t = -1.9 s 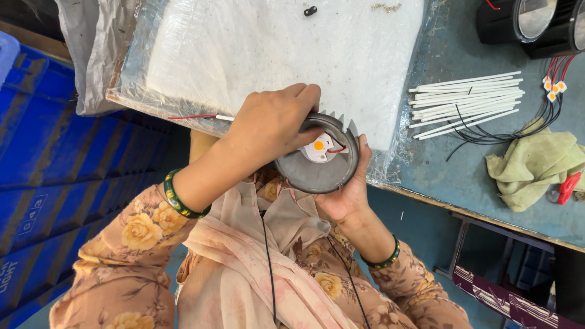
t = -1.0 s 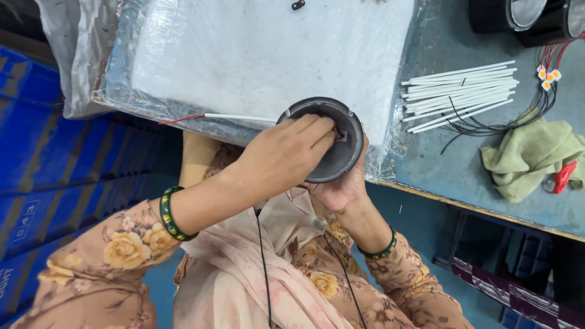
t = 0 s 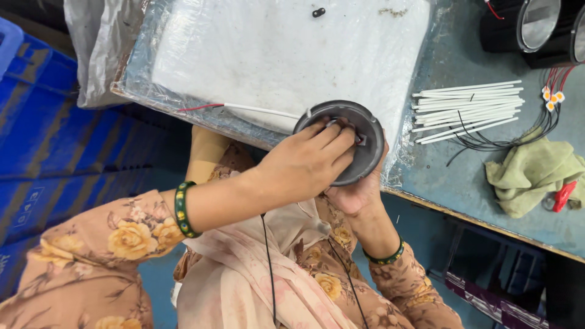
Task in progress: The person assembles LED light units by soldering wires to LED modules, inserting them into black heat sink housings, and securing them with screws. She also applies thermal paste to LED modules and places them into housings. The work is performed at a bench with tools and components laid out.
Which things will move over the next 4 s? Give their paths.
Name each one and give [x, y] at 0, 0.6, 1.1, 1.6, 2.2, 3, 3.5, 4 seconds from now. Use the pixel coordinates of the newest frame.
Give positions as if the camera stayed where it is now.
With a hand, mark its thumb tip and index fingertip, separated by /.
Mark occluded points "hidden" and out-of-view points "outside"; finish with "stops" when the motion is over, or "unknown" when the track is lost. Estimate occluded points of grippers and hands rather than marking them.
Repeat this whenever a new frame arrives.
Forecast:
black finned heat sink housing with LED and sleeved wire: [342, 143] [375, 137] [378, 149] [354, 157] [378, 154] [333, 164] [334, 172] [350, 163]
left hand: [334, 170]/[349, 145] [335, 177]/[346, 170] [228, 87]/[229, 85] [202, 82]/[204, 82] [231, 87]/[241, 81] [184, 90]/[186, 91] [188, 82]/[191, 84] [198, 90]/[204, 86]
right hand: [385, 136]/[339, 124] [388, 131]/[349, 121] [390, 141]/[338, 130] [375, 144]/[322, 137] [387, 148]/[339, 135] [361, 157]/[310, 147] [361, 158]/[311, 143] [370, 166]/[315, 146]

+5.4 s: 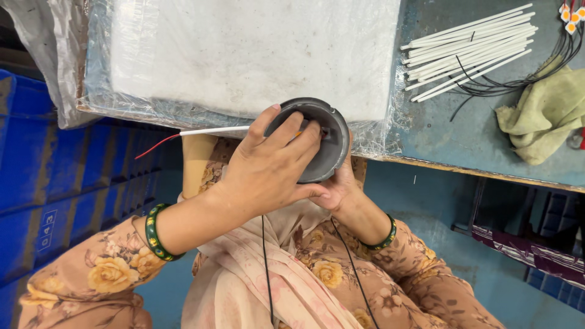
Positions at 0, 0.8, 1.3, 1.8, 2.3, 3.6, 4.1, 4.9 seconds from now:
black finned heat sink housing with LED and sleeved wire: [311, 139] [319, 74] [313, 80] [319, 78] [318, 77] [313, 73] [317, 76] [313, 80]
left hand: [323, 191]/[309, 136] [275, 96]/[274, 95] outside [345, 13]/outside [351, 70]/[346, 50] [319, 92]/[312, 25] [323, 80]/[317, 30] [320, 83]/[314, 43]
right hand: [345, 128]/[303, 126] [311, 117]/[322, 65] [312, 113]/[320, 56] outside outside unknown

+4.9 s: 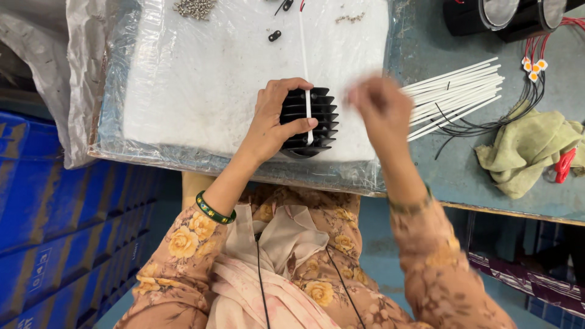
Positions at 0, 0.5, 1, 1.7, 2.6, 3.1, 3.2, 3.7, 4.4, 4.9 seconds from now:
small black cable clamp: [274, 36] [274, 36] [274, 36] [274, 36] [274, 36] [274, 36] [274, 36] [276, 46] [310, 138] [320, 141]
left hand: [314, 125]/[307, 89] [314, 122]/[306, 87] [318, 120]/[311, 85] [315, 121]/[308, 87] [312, 123]/[305, 86] [267, 25]/[263, 22] [272, 30]/[267, 27] [267, 46]/[267, 45] [289, 137]/[294, 126] [290, 144]/[296, 133]
right hand: [351, 89]/[354, 96] [288, 276]/[277, 272] [395, 200]/[392, 199] [322, 149]/[339, 99] [295, 160]/[305, 108] [295, 160]/[306, 108] [295, 160]/[306, 108] [293, 160]/[303, 109] [287, 162]/[297, 110] [282, 167]/[292, 115]

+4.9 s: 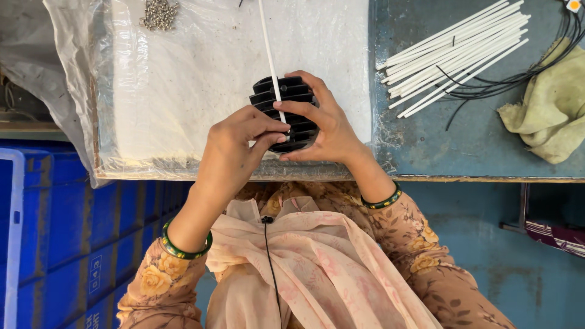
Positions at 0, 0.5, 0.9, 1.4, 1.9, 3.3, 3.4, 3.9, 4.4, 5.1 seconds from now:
black finned heat sink housing with LED and sleeved wire: [284, 113] [288, 115] [289, 110] [293, 107] [294, 107] [297, 105] stops
small black cable clamp: [287, 134] hidden hidden hidden [303, 125] [310, 124] [311, 125] [312, 126] [310, 127] [315, 124]
green electric screwdriver: hidden hidden hidden hidden hidden [431, 76] [425, 84] [435, 93] [440, 96] [462, 75]
left hand: [278, 137]/[282, 125] [284, 141]/[291, 132] [294, 138]/[294, 125] [304, 128]/[302, 121] [310, 129]/[307, 118] [315, 129]/[312, 121] [316, 130]/[313, 122] [318, 132]/[314, 123] [318, 138]/[310, 123] [323, 137]/[305, 119]
right hand: [280, 160]/[277, 106] [285, 161]/[283, 108] [308, 152]/[296, 98] unknown

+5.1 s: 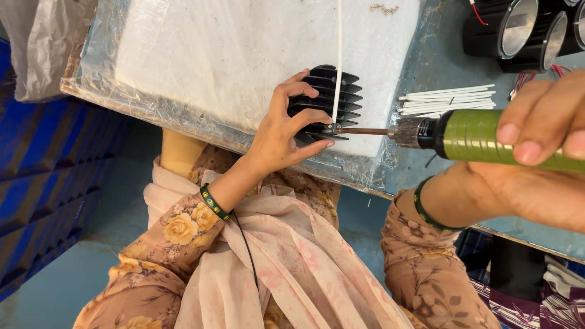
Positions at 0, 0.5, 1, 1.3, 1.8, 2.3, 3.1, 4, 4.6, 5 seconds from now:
black finned heat sink housing with LED and sleeved wire: [324, 105] [326, 105] [333, 108] [334, 108] [334, 110] [332, 100] [335, 118] [338, 121] [340, 123] [342, 125]
small black cable clamp: [334, 129] [333, 126] [344, 138] stops
green electric screwdriver: [477, 136] [471, 127] [462, 144] [461, 158] [458, 158] [446, 114] [480, 151] [477, 148] [489, 150] [489, 171]
left hand: [331, 142]/[326, 122] [332, 142]/[328, 120] [333, 149]/[332, 65] [334, 149]/[333, 68] [334, 149]/[332, 69] [331, 140]/[328, 61] [338, 156]/[353, 101] unknown
right hand: [540, 156]/[571, 143] outside/[568, 137] [507, 166]/[552, 162] outside/[547, 199] [578, 213]/[549, 191] outside/[554, 80] outside/[569, 152] outside/[561, 159] outside/[568, 149] outside/[566, 174]

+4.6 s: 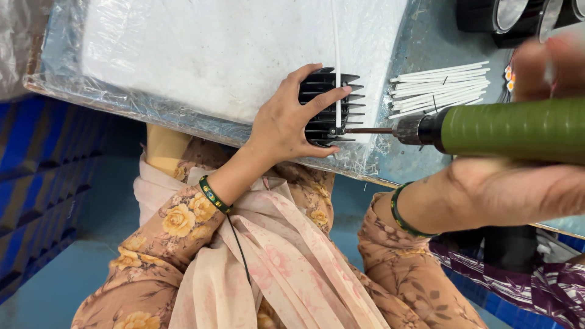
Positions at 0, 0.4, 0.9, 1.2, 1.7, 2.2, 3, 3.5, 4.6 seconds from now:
black finned heat sink housing with LED and sleeved wire: [328, 108] [331, 110] [332, 117] [334, 118] [335, 120] [334, 120] [331, 116] [321, 104] [321, 104]
green electric screwdriver: [480, 129] [481, 150] [478, 194] [487, 208] [488, 206] [495, 254] [470, 171] [471, 132] [474, 136]
left hand: [334, 149]/[346, 90] [336, 151]/[349, 93] [337, 160]/[354, 103] [337, 164]/[355, 108] [335, 173]/[355, 112] [337, 167]/[354, 109] [336, 156]/[349, 102] [382, 174]/[407, 104] [334, 168]/[341, 74]
right hand: outside/[561, 124] outside/[558, 149] [503, 246]/[575, 221] [506, 229]/[580, 201] [495, 204]/[568, 175] [504, 284]/[475, 269] [563, 234]/[552, 221] outside/[535, 106] outside

